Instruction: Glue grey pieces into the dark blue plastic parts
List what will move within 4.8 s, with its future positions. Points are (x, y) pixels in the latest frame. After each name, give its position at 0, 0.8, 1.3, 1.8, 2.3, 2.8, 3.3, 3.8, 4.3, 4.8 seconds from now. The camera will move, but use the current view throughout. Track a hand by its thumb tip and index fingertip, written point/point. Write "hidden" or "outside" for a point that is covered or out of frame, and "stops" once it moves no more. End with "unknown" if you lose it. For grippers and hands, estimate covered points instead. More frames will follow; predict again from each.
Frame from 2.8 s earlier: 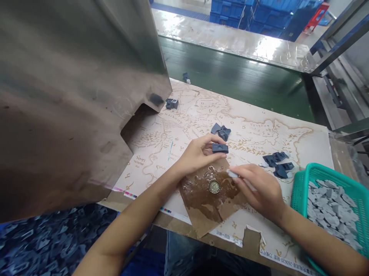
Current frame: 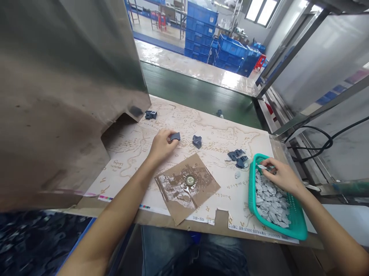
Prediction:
dark blue plastic part: (175, 136) (185, 135) (180, 128) (181, 133) (187, 135) (191, 139) (193, 142) (194, 143) (195, 146) (198, 150)
small grey piece: (262, 166) (203, 160) (187, 167) (187, 168) (202, 142) (204, 142) (204, 145) (203, 146) (204, 148) (207, 151)
left hand: (175, 140)/(179, 137) (190, 137)/(187, 136) (182, 128)/(188, 126) (188, 140)/(192, 130) (193, 140)/(190, 135) (197, 145)/(196, 141) (197, 149)/(197, 145) (197, 152)/(197, 146) (200, 154)/(197, 150) (203, 156)/(204, 151)
right hand: (262, 169)/(260, 168) (214, 167)/(212, 163) (192, 172)/(193, 176) (192, 171)/(193, 179) (205, 147)/(203, 143) (205, 146)/(205, 143) (205, 148)/(203, 145) (202, 148)/(202, 147) (203, 145)/(205, 152) (207, 146)/(208, 154)

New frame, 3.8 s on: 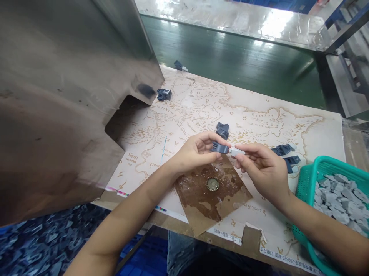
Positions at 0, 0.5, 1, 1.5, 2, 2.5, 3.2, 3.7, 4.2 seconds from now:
dark blue plastic part: (221, 148) (222, 155) (226, 164) (224, 170) (226, 161) (280, 80) (175, 48) stops
small grey piece: (236, 152) (236, 155) (241, 160) (240, 166) (241, 158) (288, 82) (183, 54) stops
dark blue plastic part: (223, 127) (223, 127) (223, 127) (223, 127) (223, 127) (223, 127) (218, 132) (219, 135) (225, 142)
dark blue plastic part: (223, 134) (223, 134) (223, 134) (223, 134) (223, 134) (223, 134) (216, 135) (215, 132) (217, 138)
left hand: (225, 157)/(225, 147) (229, 162)/(225, 154) (234, 168)/(237, 162) (234, 176)/(241, 173) (234, 166)/(241, 154) (221, 146)/(224, 136) (209, 138)/(210, 136) (217, 141)/(218, 129) (219, 148)/(220, 138)
right hand: (234, 153)/(233, 150) (236, 150)/(237, 158) (245, 157)/(244, 166) (251, 168)/(247, 172) (241, 161)/(242, 163) (279, 90)/(282, 89) (329, 201)/(325, 190) (220, 140)/(215, 134) (215, 148)/(216, 151)

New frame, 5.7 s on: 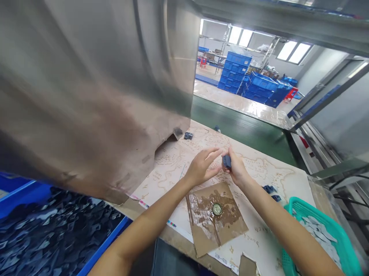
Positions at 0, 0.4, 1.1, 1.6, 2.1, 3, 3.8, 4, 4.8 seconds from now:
dark blue plastic part: (227, 161) (230, 176) (229, 174) (219, 168) (209, 162) (216, 161) (229, 172) (229, 172) (234, 138)
small grey piece: hidden hidden (299, 213) (237, 195) (211, 195) (225, 174) (236, 172) (235, 173) (237, 139)
left hand: (218, 165)/(223, 153) (225, 174)/(227, 173) (224, 173)/(222, 171) (220, 169)/(220, 168) (219, 165)/(219, 165) (224, 167)/(225, 165) (233, 190)/(233, 186) (233, 190)/(232, 186) (201, 148)/(201, 143)
right hand: (225, 141)/(222, 156) (266, 182)/(261, 184) (295, 215)/(295, 216) (240, 204)/(236, 202) (219, 205)/(212, 206) (229, 188)/(227, 186) (238, 183)/(238, 183) (237, 185)/(237, 185) (242, 139)/(245, 147)

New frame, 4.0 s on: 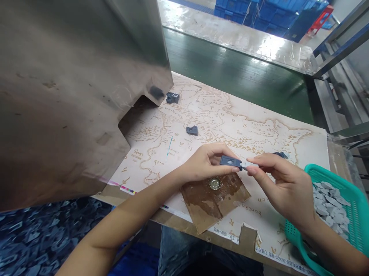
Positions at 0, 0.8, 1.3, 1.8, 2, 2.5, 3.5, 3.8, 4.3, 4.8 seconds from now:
dark blue plastic part: (231, 162) (243, 85) (245, 68) stops
small grey piece: (246, 163) (250, 85) (253, 73) stops
dark blue plastic part: (174, 97) (174, 97) (174, 97) (214, 123) (220, 149) (233, 150) (219, 149) (219, 148) (217, 145) (217, 146)
dark blue plastic part: (171, 100) (171, 100) (171, 100) (208, 121) (213, 152) (202, 138) hidden hidden hidden hidden
left hand: (238, 171)/(237, 166) (192, 113)/(191, 105) (177, 110)/(177, 100) (207, 118)/(208, 113) (217, 132)/(206, 147) (210, 136)/(210, 136) (224, 141)/(225, 151) (225, 140)/(224, 149) (222, 136)/(222, 147) (223, 139)/(221, 147)
right hand: (245, 165)/(245, 165) (254, 92)/(257, 105) (192, 97)/(188, 88) (208, 125)/(207, 125) (217, 153)/(213, 151) (232, 153)/(237, 160) (331, 197)/(326, 196) (324, 193)/(320, 193) (318, 190)/(310, 188) (309, 187)/(303, 188)

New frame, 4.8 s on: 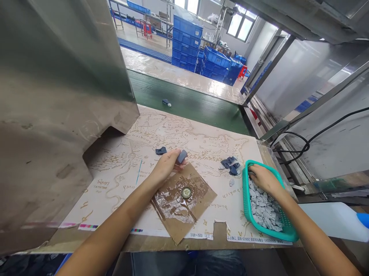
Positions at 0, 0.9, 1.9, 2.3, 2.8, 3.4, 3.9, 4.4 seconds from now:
dark blue plastic part: (182, 156) (179, 154) (181, 153) (191, 160) (192, 163) (190, 161) (188, 159) (193, 162)
small grey piece: (251, 173) (211, 175) (185, 173) (203, 157) (200, 157) (197, 159) stops
left hand: (184, 149)/(185, 157) (181, 143)/(182, 156) (187, 151)/(187, 155) (198, 166)/(200, 165) (199, 170)/(201, 164) (197, 169)/(199, 163) (195, 165)/(197, 164) (198, 170)/(201, 167)
right hand: (250, 174)/(248, 176) (212, 180)/(213, 175) (191, 175)/(192, 176) (207, 158)/(210, 159) (207, 159)/(211, 165) (205, 160)/(211, 169) (201, 162)/(208, 170) (200, 164)/(208, 170)

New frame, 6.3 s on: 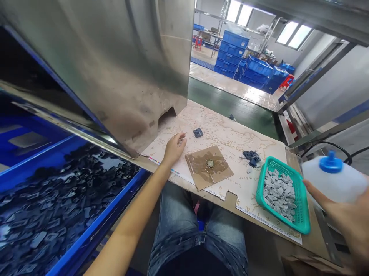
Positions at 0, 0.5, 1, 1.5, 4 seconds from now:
dark blue plastic part: (199, 135) (199, 135) (199, 135) (199, 135) (215, 169)
white glue bottle with blue nozzle: hidden (263, 148) (250, 149) (246, 151) (348, 200)
left hand: (186, 141)/(187, 136) (178, 134)/(179, 131) (179, 134)/(180, 132) (179, 134)/(182, 133) (221, 170)/(216, 166)

